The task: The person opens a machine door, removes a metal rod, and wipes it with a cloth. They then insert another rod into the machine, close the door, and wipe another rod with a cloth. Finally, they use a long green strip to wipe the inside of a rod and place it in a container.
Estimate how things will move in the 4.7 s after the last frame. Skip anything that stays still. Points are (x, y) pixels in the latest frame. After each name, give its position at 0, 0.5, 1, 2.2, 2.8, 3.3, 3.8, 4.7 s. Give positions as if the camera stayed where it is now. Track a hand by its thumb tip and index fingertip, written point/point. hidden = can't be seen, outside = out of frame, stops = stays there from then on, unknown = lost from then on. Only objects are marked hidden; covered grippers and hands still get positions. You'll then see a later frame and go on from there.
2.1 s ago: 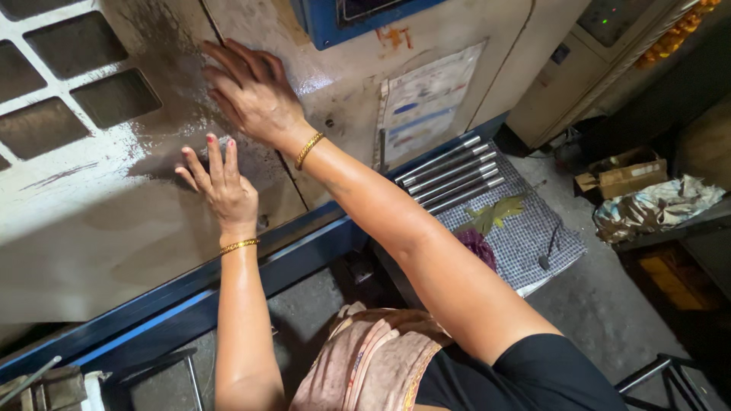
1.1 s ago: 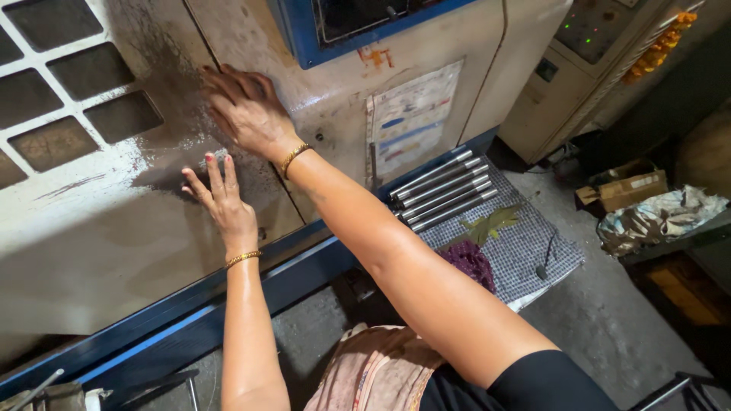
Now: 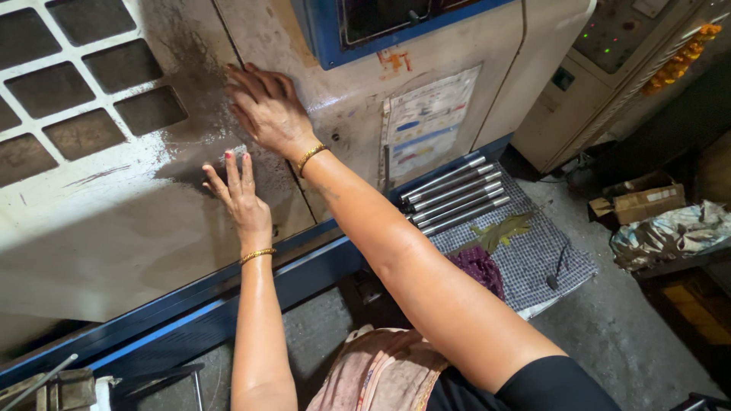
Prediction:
sliding machine door with grid window: (146, 154) (146, 154) (146, 154) (140, 142) (87, 156) (38, 169) (7, 198) outside
left hand: (246, 187)/(249, 153) (245, 188)/(249, 155) (247, 190)/(251, 161) (247, 182)/(252, 152) (209, 183)/(217, 160) (165, 195)/(167, 171) (106, 220)/(72, 198) outside
right hand: (235, 110)/(230, 88) (234, 110)/(229, 88) (236, 110)/(229, 88) (238, 98)/(232, 75) (241, 89)/(223, 73) (234, 87)/(221, 70) (231, 77)/(219, 63) unknown

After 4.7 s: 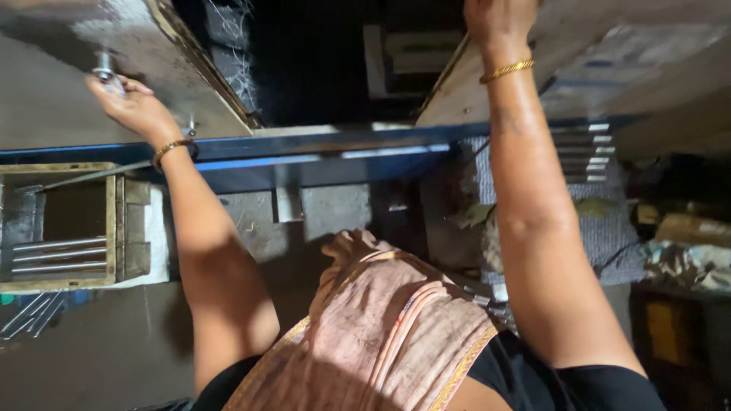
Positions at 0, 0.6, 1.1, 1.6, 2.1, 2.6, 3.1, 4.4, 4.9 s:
sliding machine door with grid window: (80, 57) (74, 54) (59, 44) (54, 45) (12, 8) (12, 7) outside (50, 41) (136, 121)
shiny silver metal rod: hidden hidden hidden hidden outside outside outside (364, 167) (446, 275)
left hand: (107, 59)/(59, 35) (71, 80)/(9, 46) (66, 80)/(21, 55) (78, 83)/(41, 56) (92, 62)/(78, 53) (101, 46)/(95, 39) (92, 52)/(89, 48) (38, 74)/(9, 54) unknown

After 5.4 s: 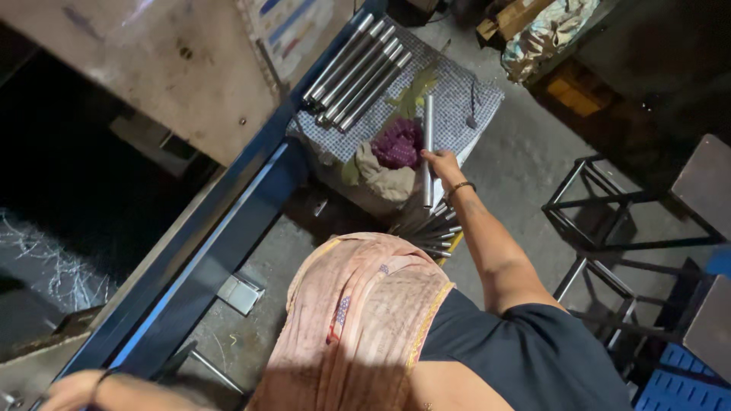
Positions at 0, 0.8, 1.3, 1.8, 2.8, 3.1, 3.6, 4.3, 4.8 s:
shiny silver metal rod: (428, 152) (451, 105) stops
dark metal rod with bright ends: (375, 92) (375, 92) (375, 92) (395, 69) (369, 116) (334, 145) (277, 216) (38, 155) outside
beige cloth: (384, 177) (384, 177) (400, 156) (408, 141) stops
purple cloth: (399, 143) (407, 125) (426, 117) (418, 124) stops
left hand: (34, 401)/(7, 409) (350, 97)/(347, 92) (366, 75)/(357, 72) (369, 55)/(368, 63) (315, 146)/(313, 139) (277, 213)/(280, 205) (222, 334)/(216, 330) outside outside
right hand: (415, 145)/(419, 155) (410, 95)/(414, 62) (400, 99)/(408, 104) (388, 28)/(389, 31) (359, 102)/(346, 97) (329, 152)/(312, 148) (257, 264)/(239, 256) outside outside

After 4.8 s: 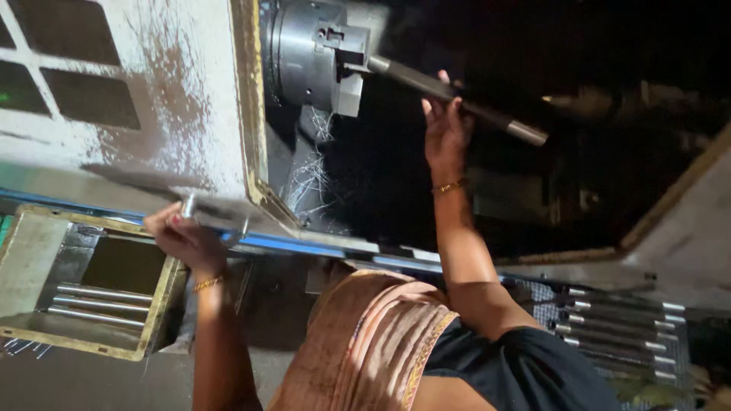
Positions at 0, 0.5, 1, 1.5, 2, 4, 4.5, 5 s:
dark metal rod with bright ends: (457, 100) (441, 78) (443, 84) (447, 84) (444, 101) stops
left hand: (171, 214)/(177, 213) (173, 206)/(177, 207) (172, 211)/(175, 211) (175, 224)/(177, 216) (165, 234)/(175, 225) (142, 275)/(173, 269) (144, 269)/(175, 264) (157, 260)/(182, 262)
right hand: (456, 95)/(456, 76) (444, 68)/(432, 53) (439, 74)/(430, 62) (443, 74)/(432, 59) (481, 180)/(420, 159) unknown

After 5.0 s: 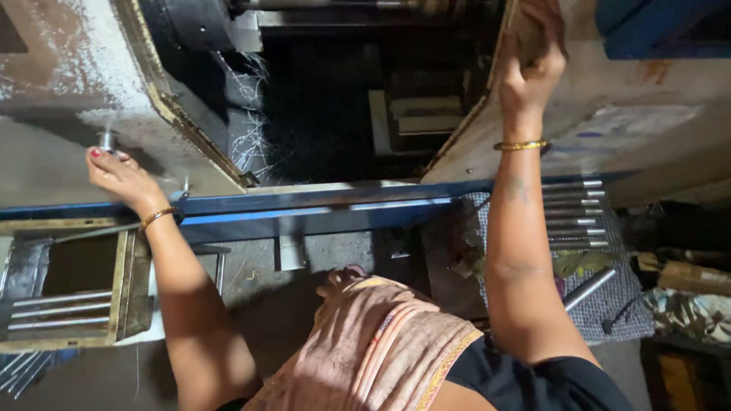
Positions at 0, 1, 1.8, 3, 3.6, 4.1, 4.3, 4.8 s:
sliding machine door with grid window: (80, 103) (80, 103) (80, 103) (80, 103) (80, 103) (80, 103) (147, 113) (173, 80)
left hand: (77, 138)/(106, 147) (92, 127)/(118, 136) (94, 128)/(120, 139) (92, 138)/(113, 140) (77, 156)/(94, 146) (91, 150)/(100, 136) (123, 149)/(144, 146) (246, 146)/(262, 151)
right hand: (512, 31)/(526, 7) (512, 22)/(518, 6) (511, 14)/(517, 6) (517, 40)/(526, 20) outside unknown

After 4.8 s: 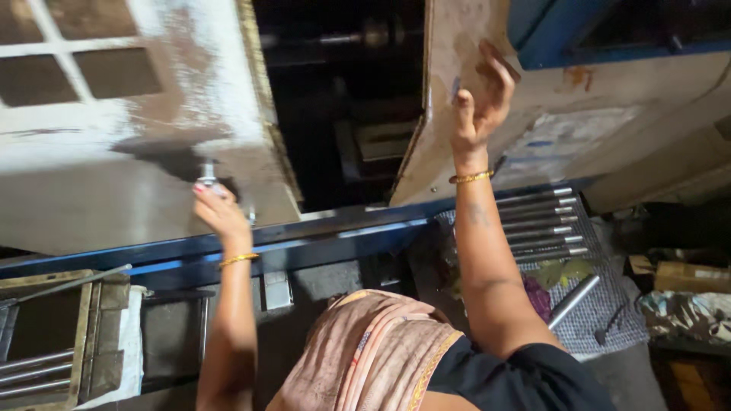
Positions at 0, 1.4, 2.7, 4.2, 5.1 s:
sliding machine door with grid window: (131, 126) (237, 138) (288, 177) stops
beige cloth: hidden hidden (552, 341) (547, 302) (565, 311)
left hand: (193, 181)/(212, 185) (362, 199)/(358, 192) (420, 330)/(423, 322) (493, 267)/(493, 258) (508, 267)/(510, 258)
right hand: (460, 93)/(491, 53) (530, 130)/(495, 98) (514, 348)/(533, 320) (548, 286)/(534, 264) (537, 308)/(525, 300)

